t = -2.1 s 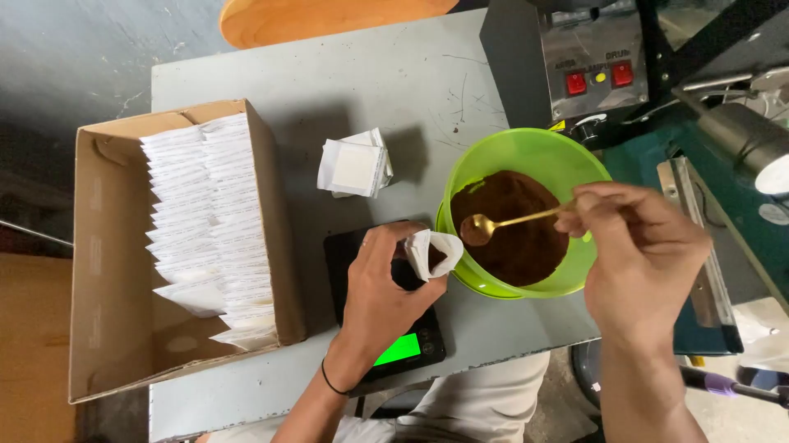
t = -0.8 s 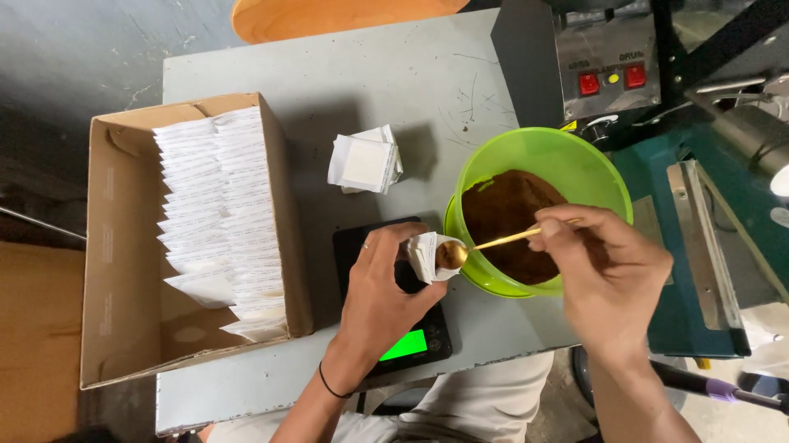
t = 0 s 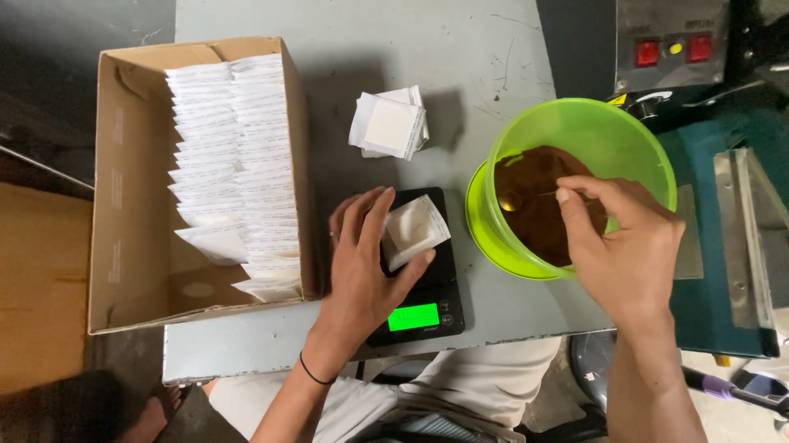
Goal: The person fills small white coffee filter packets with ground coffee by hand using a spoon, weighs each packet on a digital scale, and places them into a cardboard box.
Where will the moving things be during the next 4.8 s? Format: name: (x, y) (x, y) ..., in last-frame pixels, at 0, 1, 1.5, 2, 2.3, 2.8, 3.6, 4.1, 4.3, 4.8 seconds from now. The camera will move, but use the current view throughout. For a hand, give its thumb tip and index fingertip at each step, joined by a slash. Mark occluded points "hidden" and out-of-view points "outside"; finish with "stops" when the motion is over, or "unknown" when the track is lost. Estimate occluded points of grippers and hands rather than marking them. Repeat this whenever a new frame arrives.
gold long-handled spoon: (550, 194) (544, 191) (573, 181) (584, 172) (583, 217) (490, 249) (582, 187) (498, 264) (472, 256) (512, 235)
white coffee filter packet: (414, 229) (412, 231) (419, 229) (418, 237) (446, 241) (457, 245) (415, 236) (438, 248) (444, 250) (433, 245)
left hand: (429, 250)/(392, 196) (418, 261)/(383, 200) (399, 252)/(401, 188) (440, 249)/(431, 211) (451, 250)/(442, 211) (465, 246)/(449, 212) (415, 262)/(400, 216) (449, 262)/(420, 223) (446, 264)/(426, 224) (432, 269)/(417, 223)
right hand: (571, 192)/(564, 185) (564, 188)/(558, 184) (588, 190)/(587, 181) (606, 183)/(604, 171) (640, 232)/(644, 217) (514, 256)/(504, 248) (622, 188)/(616, 180) (522, 281)/(519, 278) (488, 265)/(485, 266) (549, 223)/(551, 216)

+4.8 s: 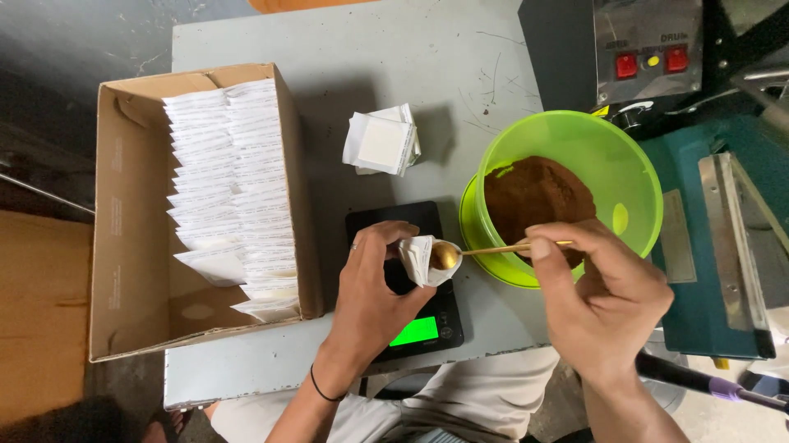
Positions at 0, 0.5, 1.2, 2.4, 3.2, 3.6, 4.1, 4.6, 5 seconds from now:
gold long-handled spoon: (503, 249) (547, 205) (529, 212) hidden hidden hidden hidden hidden hidden
white coffee filter packet: (428, 260) (408, 247) (403, 246) (405, 238) (398, 262) (385, 266) (384, 270) (212, 292) (143, 287)
left hand: (428, 283)/(412, 239) (409, 263)/(394, 224) (370, 270)/(362, 227) (406, 261)/(384, 212) (402, 275)/(383, 240) (409, 291)/(399, 251) (389, 302)/(399, 269) (195, 317)/(207, 298) (142, 295)/(133, 298)
right hand: (538, 236)/(540, 229) (566, 205)/(561, 196) (544, 208)/(535, 203) (520, 253)/(522, 257) (413, 253)/(425, 233) (395, 245)/(397, 214) (398, 246)/(402, 223) (256, 294)/(277, 293) (185, 281)/(202, 276)

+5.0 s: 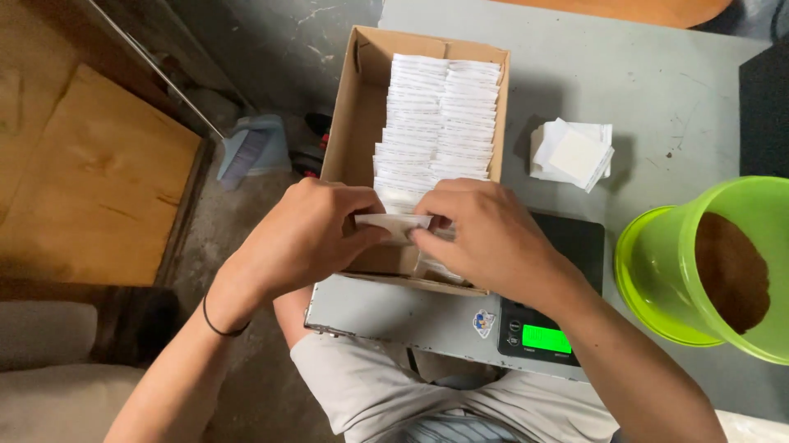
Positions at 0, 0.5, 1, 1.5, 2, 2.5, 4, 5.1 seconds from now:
left hand: (378, 232)/(368, 232) (366, 234)/(364, 229) (377, 234)/(366, 223) (385, 234)/(367, 221) (463, 174)/(442, 175) (539, 182)/(552, 152) (532, 179)/(543, 143) (559, 155)/(562, 129)
right hand: (419, 232)/(431, 232) (421, 243)/(429, 240) (423, 233)/(424, 222) (439, 214)/(442, 217) (564, 177)/(551, 169) (585, 191)/(597, 163) (572, 169)/(589, 160) (575, 170)/(593, 158)

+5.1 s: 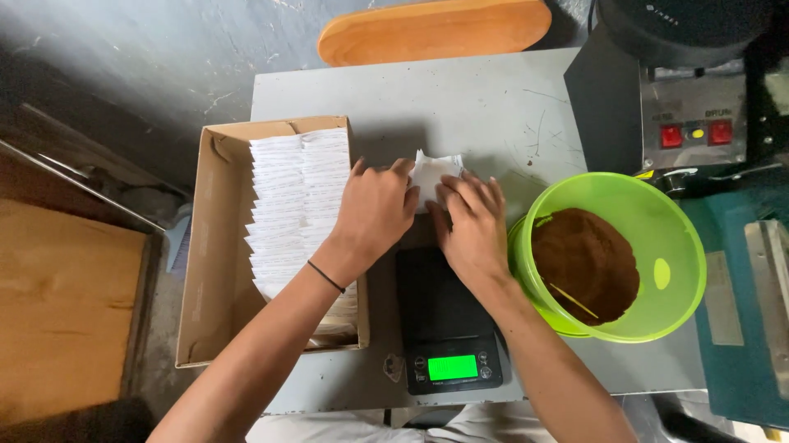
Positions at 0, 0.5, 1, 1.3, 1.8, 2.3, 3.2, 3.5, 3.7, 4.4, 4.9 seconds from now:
white coffee filter packet: (434, 176) (435, 177) (436, 176) (436, 176) (433, 179) (418, 205) (458, 269) (452, 266) (440, 272) (440, 292) (437, 287)
left hand: (410, 193)/(409, 169) (409, 193)/(402, 178) (407, 191)/(407, 160) (406, 194)/(414, 165) (414, 175)/(413, 171) (399, 186)/(402, 193) (466, 319)/(454, 280) (444, 300)/(448, 289) (442, 298)/(450, 293) (452, 306)/(451, 305) (448, 301)/(446, 307)
right hand: (428, 202)/(438, 189) (431, 203)/(439, 191) (437, 203)/(442, 192) (436, 203)/(440, 190) (430, 207)/(445, 179) (431, 222)/(432, 216) (460, 288)/(463, 293) (460, 295)/(450, 291) (458, 301)/(446, 287) (471, 308)/(459, 292) (463, 311)/(446, 290)

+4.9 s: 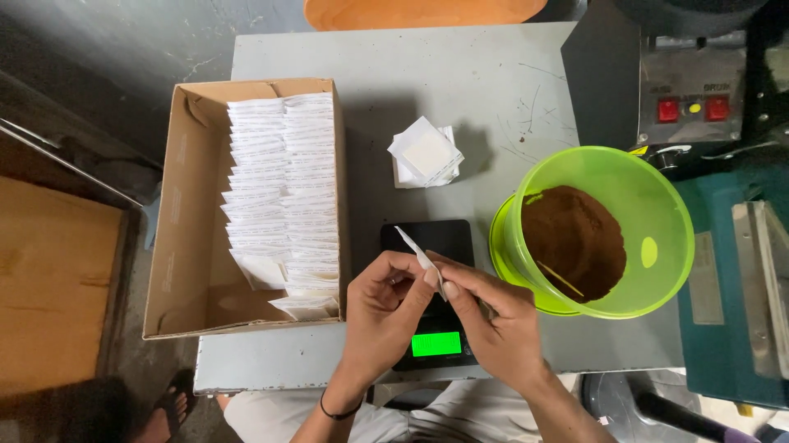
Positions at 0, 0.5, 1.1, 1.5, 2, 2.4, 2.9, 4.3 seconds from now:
gold long-handled spoon: (560, 278) (560, 278) (560, 278) (560, 278) (560, 278) (560, 278) (560, 278) (548, 256)
white coffee filter packet: (422, 258) (424, 250) (435, 246) (448, 259) (452, 283) (464, 291) (483, 286) (500, 281)
left hand: (433, 273)/(430, 280) (438, 274)/(433, 281) (435, 279)/(427, 281) (435, 307)/(428, 278) (445, 277)/(452, 255) (464, 302)/(468, 255) (493, 315)/(481, 256) (503, 301)/(503, 251)
right hand: (448, 284)/(431, 262) (449, 274)/(440, 258) (455, 273)/(445, 269) (463, 280)/(454, 264) (452, 316)/(453, 302) (443, 326)/(478, 298) (483, 312)/(507, 315) (573, 267)/(574, 279)

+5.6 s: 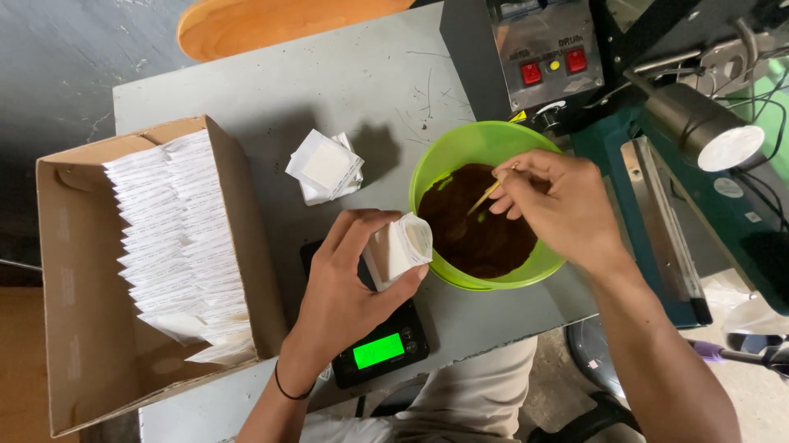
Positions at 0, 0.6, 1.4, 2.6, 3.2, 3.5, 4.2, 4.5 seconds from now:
gold long-handled spoon: (491, 191) (512, 159) (499, 175) (509, 159) (438, 244) (491, 193) (482, 187) (498, 174)
white coffee filter packet: (399, 249) (412, 224) (411, 227) (410, 226) (406, 232) (404, 236) stops
left hand: (422, 267)/(401, 222) (433, 237)/(405, 195) (433, 246)/(409, 199) (429, 243)/(402, 200) (425, 251)/(400, 206) (421, 255)/(401, 211) stops
right hand: (506, 176)/(493, 181) (564, 128)/(540, 134) (545, 156)/(539, 148) (546, 126)/(532, 129) (471, 249)/(446, 249) (534, 183)/(534, 172) (512, 166)/(498, 170) (548, 142)/(534, 140)

